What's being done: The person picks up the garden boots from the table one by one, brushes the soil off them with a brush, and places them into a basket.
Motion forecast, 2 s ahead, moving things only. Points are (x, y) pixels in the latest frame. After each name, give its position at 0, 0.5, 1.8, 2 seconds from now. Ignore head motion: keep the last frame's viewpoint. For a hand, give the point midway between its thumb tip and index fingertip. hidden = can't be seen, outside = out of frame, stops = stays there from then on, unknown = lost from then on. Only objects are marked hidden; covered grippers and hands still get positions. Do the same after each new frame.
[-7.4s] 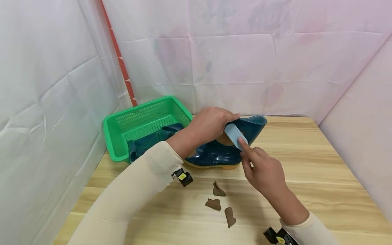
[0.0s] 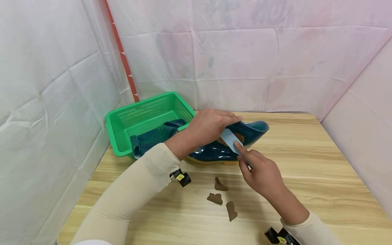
light blue scrub brush: (236, 146) (234, 151) (243, 154) (244, 150)
right hand: (243, 154) (242, 160) (250, 162) (251, 159)

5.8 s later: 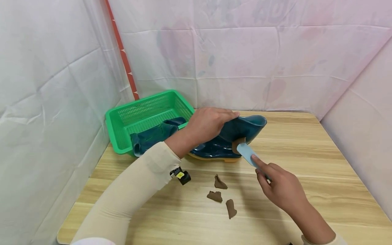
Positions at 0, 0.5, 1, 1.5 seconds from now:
light blue scrub brush: (252, 159) (259, 168) (256, 164) (256, 165)
large oval brown soil piece: (238, 145) (219, 170) (217, 173) (217, 173)
left hand: (237, 116) (237, 116) (238, 115) (234, 105)
right hand: (261, 167) (268, 175) (265, 172) (265, 174)

